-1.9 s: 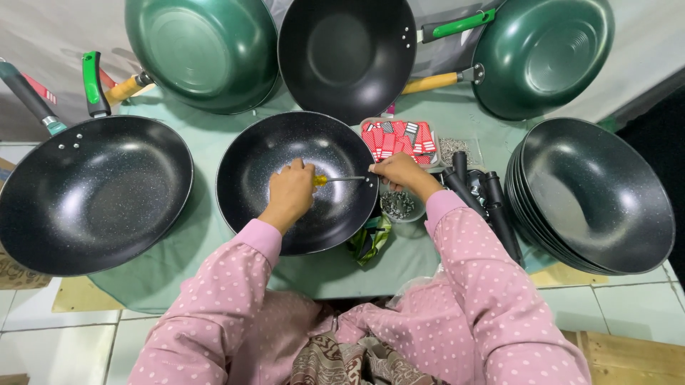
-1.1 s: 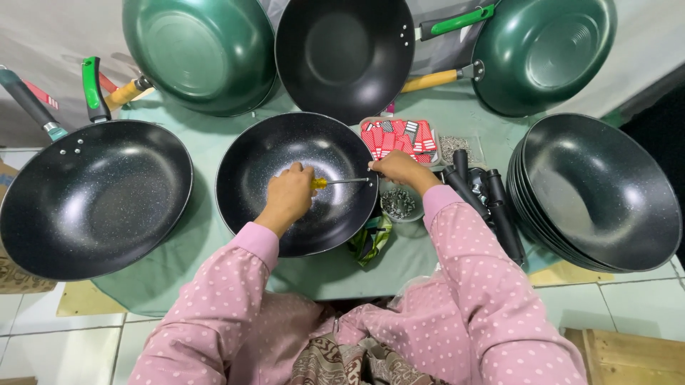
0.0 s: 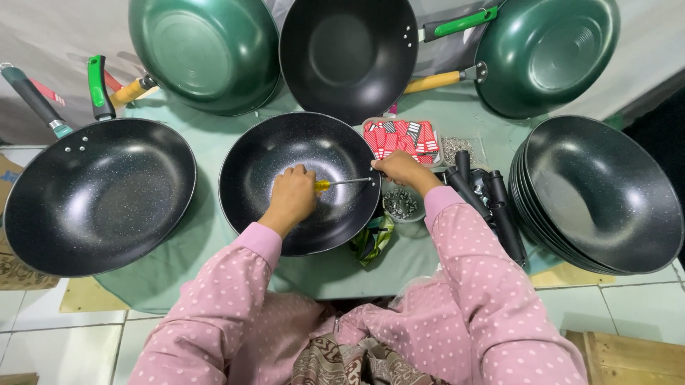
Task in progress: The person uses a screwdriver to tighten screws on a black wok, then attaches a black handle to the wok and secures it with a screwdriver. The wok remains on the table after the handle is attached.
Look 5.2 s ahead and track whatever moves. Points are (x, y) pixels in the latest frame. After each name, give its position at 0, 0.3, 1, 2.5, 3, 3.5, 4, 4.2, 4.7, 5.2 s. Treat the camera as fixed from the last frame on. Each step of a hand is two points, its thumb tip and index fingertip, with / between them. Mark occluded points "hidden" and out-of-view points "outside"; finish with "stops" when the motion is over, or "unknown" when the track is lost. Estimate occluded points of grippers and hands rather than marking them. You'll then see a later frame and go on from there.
small metal wrench: hidden hidden hidden hidden hidden hidden (399, 150) (413, 145) hidden hidden
right hand: (376, 166)/(383, 176) (375, 165)/(382, 175) (375, 166)/(384, 176) (375, 165)/(384, 176) (375, 165)/(382, 175) (374, 166)/(380, 173) (398, 153)/(397, 157) (405, 147)/(405, 148) (384, 180)/(385, 185) (383, 180)/(382, 183)

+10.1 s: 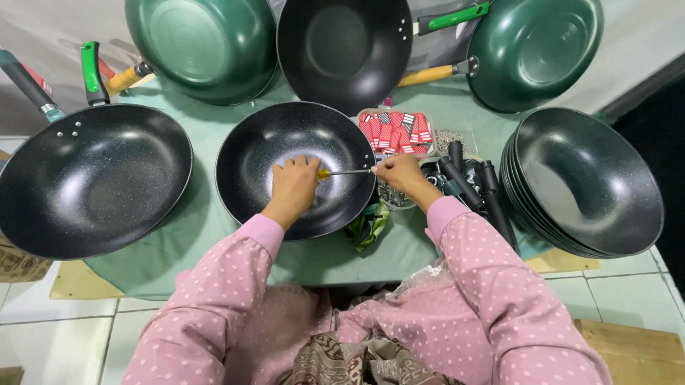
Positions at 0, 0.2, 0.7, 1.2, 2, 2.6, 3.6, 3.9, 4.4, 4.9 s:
right hand: (374, 169)/(376, 172) (374, 170)/(376, 173) (377, 169)/(377, 174) (385, 152)/(387, 155) (366, 153)/(374, 161) (365, 156)/(374, 162) (366, 149)/(371, 157) (369, 148)/(372, 157) (372, 148)/(375, 157) (373, 152)/(375, 158)

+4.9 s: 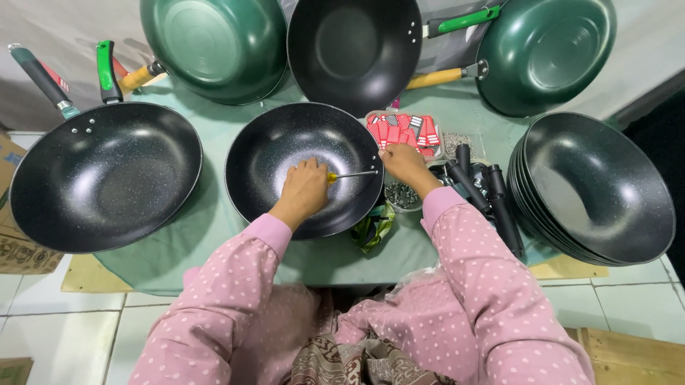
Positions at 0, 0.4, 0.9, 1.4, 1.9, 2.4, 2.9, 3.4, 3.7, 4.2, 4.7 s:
small metal wrench: hidden hidden hidden (395, 150) (431, 144) (435, 150) (420, 163) (401, 153) (391, 147) hidden hidden
left hand: (327, 185)/(322, 173) (323, 185)/(322, 169) (324, 187)/(322, 170) (330, 183)/(323, 170) (329, 183)/(325, 173) (335, 178)/(329, 176) (332, 178)/(325, 176) (327, 175)/(323, 169) (318, 177)/(320, 166) (317, 177)/(318, 163) (317, 176)/(319, 160)
right hand: (382, 152)/(383, 159) (381, 155)/(382, 159) (382, 155)/(382, 159) (390, 152)/(388, 150) (425, 146)/(420, 139) (445, 154)/(440, 148) (426, 171)/(420, 166) (402, 158)/(400, 151) (389, 148)/(388, 146) (372, 152)/(377, 154) (371, 154)/(377, 160)

